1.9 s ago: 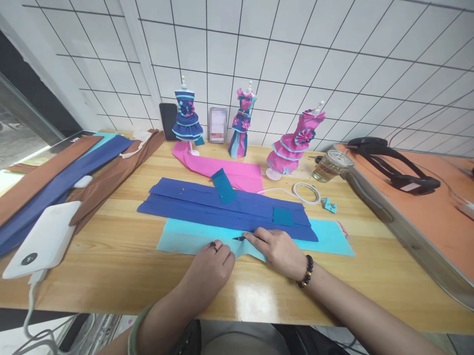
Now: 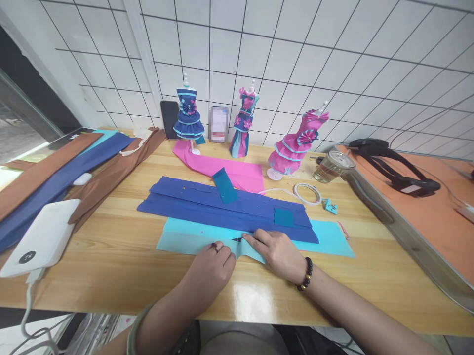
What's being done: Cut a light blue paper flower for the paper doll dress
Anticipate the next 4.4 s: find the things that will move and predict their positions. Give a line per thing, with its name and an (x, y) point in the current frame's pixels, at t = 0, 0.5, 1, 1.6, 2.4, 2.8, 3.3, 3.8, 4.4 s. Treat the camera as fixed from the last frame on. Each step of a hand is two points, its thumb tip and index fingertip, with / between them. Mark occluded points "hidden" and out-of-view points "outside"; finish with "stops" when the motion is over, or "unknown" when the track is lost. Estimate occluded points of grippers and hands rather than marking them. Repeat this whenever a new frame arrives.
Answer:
small thread snips: (240, 239) (240, 238) (236, 237) (237, 237) (235, 239) (231, 238) (231, 239) (232, 238) (226, 238)
light blue paper sheet: (253, 247) (253, 246) (253, 246) (252, 247) (251, 248) (250, 248) (249, 248) (247, 250) (243, 248)
left hand: (226, 261)/(227, 268) (226, 262)/(227, 269) (227, 262)/(227, 268) (225, 262)/(227, 269) (225, 262)/(227, 269) (226, 262)/(228, 268) (226, 262)/(228, 268) (211, 258)/(214, 265) (213, 263)/(216, 268)
right hand: (258, 245)/(245, 236) (259, 246)/(245, 236) (255, 244)/(241, 234) (254, 245)/(241, 234) (251, 244)/(239, 236) (247, 244)/(235, 234) (246, 244)/(235, 236) (248, 245)/(236, 234) (244, 246)/(231, 235)

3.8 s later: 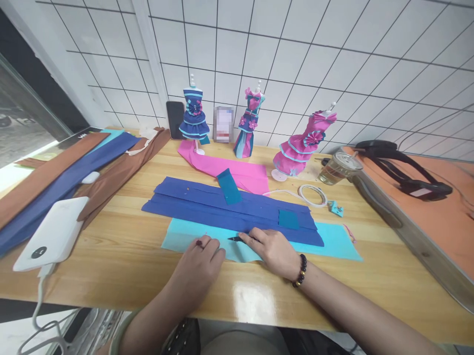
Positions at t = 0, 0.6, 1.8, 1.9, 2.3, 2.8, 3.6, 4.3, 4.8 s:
small thread snips: (236, 239) (231, 238) (228, 238) (228, 238) (226, 238) (226, 239) (224, 238) (222, 239) (226, 238)
light blue paper sheet: (252, 250) (248, 249) (244, 250) (244, 250) (244, 251) (243, 250) (242, 250) (242, 251) (246, 251)
right hand: (253, 246)/(240, 235) (248, 246)/(236, 235) (245, 246)/(233, 236) (245, 245)/(233, 236) (245, 245)/(231, 235) (244, 245)/(230, 235) (241, 243)/(228, 234) (238, 245)/(225, 235) (243, 244)/(230, 234)

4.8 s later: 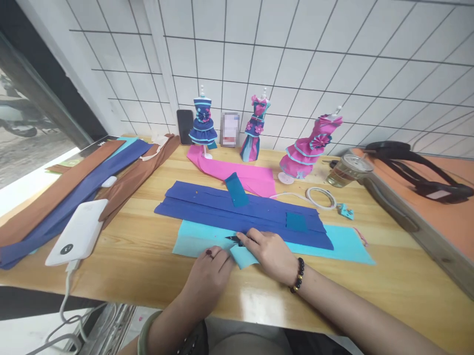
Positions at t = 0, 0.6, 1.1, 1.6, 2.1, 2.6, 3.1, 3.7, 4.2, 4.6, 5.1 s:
small thread snips: (235, 239) (334, 222) (317, 216) (322, 219) (330, 218) (349, 196) (347, 214) (290, 241) (288, 222) (274, 219) (268, 220)
light blue paper sheet: (255, 251) (255, 248) (247, 246) (249, 247) (252, 244) (275, 225) (286, 225) (278, 225) (276, 225) stops
dark blue paper sheet: (240, 213) (240, 213) (240, 213) (238, 212) (239, 209) (260, 197) stops
left hand: (226, 264)/(229, 271) (225, 238)/(227, 232) (216, 222)/(214, 217) (216, 221)/(214, 217) (217, 220)/(215, 215) (240, 209)/(242, 204) (252, 224)/(251, 222) (253, 235)/(251, 228) (239, 227)/(241, 234) stops
right hand: (252, 245)/(239, 235) (327, 225)/(325, 223) (315, 223)/(312, 219) (322, 225)/(317, 219) (326, 220)/(324, 220) (344, 200)/(343, 199) (342, 217)/(338, 211) (301, 239)/(290, 236) (291, 228)/(287, 219) (282, 224)/(276, 216) (273, 225)/(268, 218)

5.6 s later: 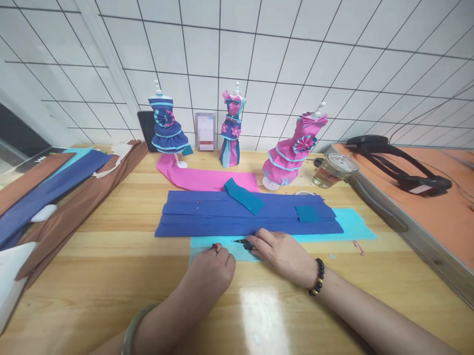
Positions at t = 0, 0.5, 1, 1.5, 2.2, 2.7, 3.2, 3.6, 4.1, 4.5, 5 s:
small thread snips: (247, 244) (245, 245) (245, 244) (245, 245) (242, 244) (241, 243) (239, 243) (238, 243) (237, 244) (236, 244) (232, 244)
left hand: (221, 261)/(224, 267) (221, 260)/(224, 271) (220, 264)/(224, 275) (220, 267)/(224, 276) (221, 269)/(224, 276) (221, 268)/(224, 277) (220, 269)/(223, 277) (222, 270)/(224, 276) (222, 272)/(223, 277) stops
right hand: (254, 252)/(248, 240) (253, 253)/(248, 243) (254, 253)/(248, 243) (254, 253)/(248, 244) (249, 251)/(243, 241) (249, 251)/(242, 241) (248, 252)/(241, 241) (247, 251)/(240, 241) (246, 252)/(239, 242) (246, 252)/(238, 242) (246, 249)/(235, 242)

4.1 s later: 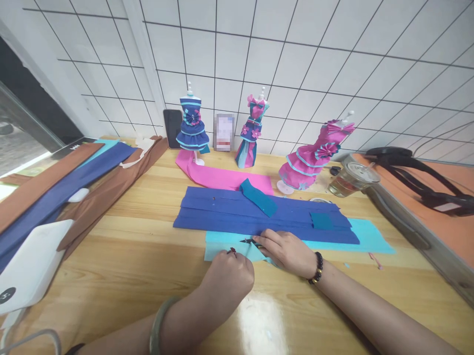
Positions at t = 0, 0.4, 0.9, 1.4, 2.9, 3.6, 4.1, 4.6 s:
small thread snips: (252, 242) (250, 241) (247, 241) (244, 240) (240, 242) (240, 242) (238, 243) (235, 243)
left hand: (237, 265)/(238, 271) (238, 266)/(238, 272) (237, 268)/(238, 272) (237, 270)/(238, 274) (240, 275)/(238, 276) stops
right hand: (261, 250)/(253, 240) (261, 249)/(253, 240) (260, 247)/(250, 239) (259, 245)/(246, 238) (252, 249)/(242, 241) (252, 250)/(242, 242) (250, 249)/(241, 241) (248, 249)/(238, 242)

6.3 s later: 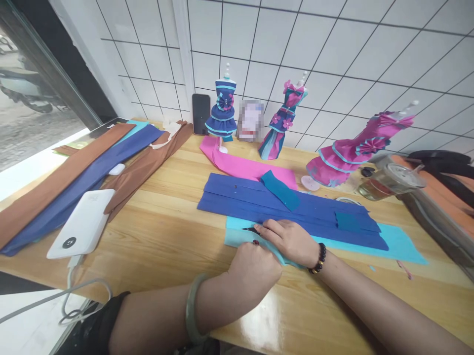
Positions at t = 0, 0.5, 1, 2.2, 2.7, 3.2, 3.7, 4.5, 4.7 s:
small thread snips: (252, 229) (252, 229) (248, 229) (244, 229) (242, 229) (240, 228) (238, 228) (237, 225) (263, 216)
light blue paper sheet: (293, 243) (293, 244) (293, 242) (294, 244) (295, 244) (294, 244) (294, 244) (294, 244) (334, 241)
right hand: (266, 236)/(256, 229) (266, 237)/(256, 229) (261, 237)/(252, 228) (254, 236)/(247, 228) (253, 237)/(245, 227) (250, 236)/(242, 227) (248, 236)/(241, 227) (248, 233)/(242, 220) (273, 227)/(267, 212)

